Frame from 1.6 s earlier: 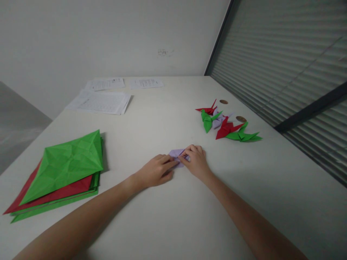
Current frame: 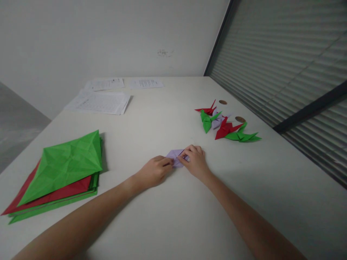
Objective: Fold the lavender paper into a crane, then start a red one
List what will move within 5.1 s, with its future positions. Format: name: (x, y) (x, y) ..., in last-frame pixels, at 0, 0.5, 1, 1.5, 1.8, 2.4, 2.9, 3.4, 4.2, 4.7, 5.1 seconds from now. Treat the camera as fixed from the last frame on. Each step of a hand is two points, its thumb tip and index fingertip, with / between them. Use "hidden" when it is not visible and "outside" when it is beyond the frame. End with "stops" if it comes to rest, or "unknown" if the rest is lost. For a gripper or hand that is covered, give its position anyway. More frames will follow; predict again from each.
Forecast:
left hand: (169, 169)/(172, 172) (171, 169)/(177, 170) (172, 170)/(177, 171) (170, 170)/(176, 172) (169, 169)/(177, 169) stops
right hand: (178, 156)/(181, 158) (178, 156)/(181, 158) (178, 156)/(181, 158) (178, 157)/(181, 158) (178, 157)/(181, 158) (178, 156)/(181, 158) (178, 156)/(181, 158) (179, 156)/(183, 157) (186, 152)/(193, 153) (182, 155)/(189, 154) (187, 153)/(193, 150)

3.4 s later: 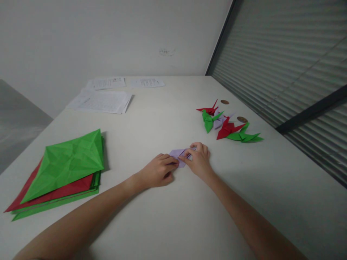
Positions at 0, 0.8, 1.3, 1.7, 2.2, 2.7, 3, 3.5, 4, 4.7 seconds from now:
left hand: (171, 173)/(180, 169) (171, 174)/(180, 170) (171, 174)/(181, 169) (171, 174)/(180, 169) (172, 174)/(180, 169) (171, 173)/(178, 167) (172, 172)/(178, 165) stops
right hand: (180, 155)/(185, 157) (187, 152)/(194, 153) (183, 155)/(190, 154) (189, 153)/(194, 150) (193, 148)/(193, 149) (182, 164)/(180, 166) (180, 165)/(176, 164) (180, 164)/(178, 166) (179, 161)/(174, 152) (181, 159)/(175, 152)

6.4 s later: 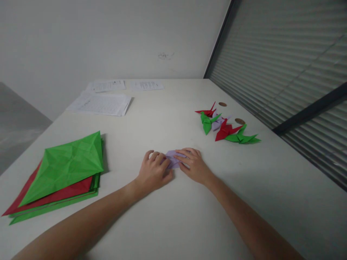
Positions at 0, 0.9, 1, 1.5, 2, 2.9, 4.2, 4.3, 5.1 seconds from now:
left hand: (172, 170)/(169, 165) (173, 172)/(177, 164) (172, 172)/(176, 165) (171, 172)/(176, 165) (172, 171)/(176, 166) (172, 171)/(176, 165) (171, 171)/(174, 167) (171, 171)/(174, 167) (171, 171)/(177, 166)

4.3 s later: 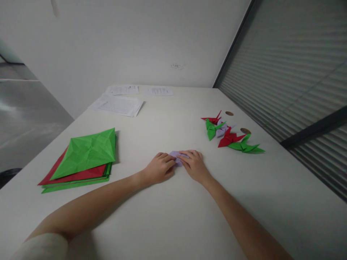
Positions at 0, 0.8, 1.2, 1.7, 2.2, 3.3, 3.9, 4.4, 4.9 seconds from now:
left hand: (173, 169)/(176, 166) (173, 169)/(178, 165) (173, 169)/(179, 164) (172, 165)/(177, 159) (174, 161)/(173, 150) (174, 167)/(176, 158) (174, 169)/(177, 162) (173, 165)/(174, 164) (173, 164)/(173, 165)
right hand: (180, 161)/(176, 157) (182, 160)/(177, 156) (180, 163)/(177, 166) (179, 164)/(179, 156) (181, 161)/(181, 161) (178, 165)/(176, 163) (180, 166)/(175, 162) (177, 167)/(174, 164) (177, 166)/(174, 164)

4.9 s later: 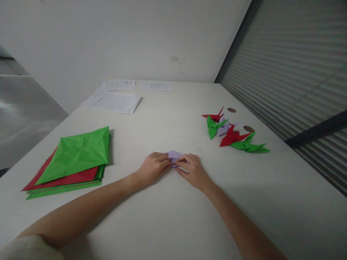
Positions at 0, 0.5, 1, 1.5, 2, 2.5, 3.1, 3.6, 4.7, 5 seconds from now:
left hand: (172, 166)/(172, 166) (171, 162)/(169, 162) (171, 162)/(170, 163) (170, 160)/(169, 163) (170, 160)/(169, 162) (170, 160)/(167, 163) (169, 161)/(164, 161) (174, 172)/(175, 170) (172, 176)/(175, 167) (173, 177)/(176, 163)
right hand: (176, 168)/(173, 165) (177, 161)/(178, 162) (177, 159)/(178, 161) (178, 159)/(180, 162) (175, 160)/(181, 162) (176, 159)/(181, 162) (176, 159)/(181, 162) (176, 158)/(181, 162) (182, 160)/(186, 159) (181, 163)/(176, 157)

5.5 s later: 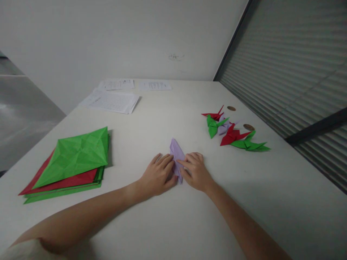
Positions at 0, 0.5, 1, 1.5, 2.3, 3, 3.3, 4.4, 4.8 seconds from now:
left hand: (177, 177)/(177, 163) (174, 171)/(174, 165) (174, 170)/(172, 171) (173, 166)/(171, 168) (172, 165)/(167, 168) (171, 164)/(168, 168) (171, 165)/(167, 168) (167, 171)/(174, 170) (171, 173)/(174, 171)
right hand: (181, 167)/(175, 161) (179, 172)/(173, 168) (176, 170)/(175, 170) (176, 164)/(178, 165) (177, 162)/(181, 165) stops

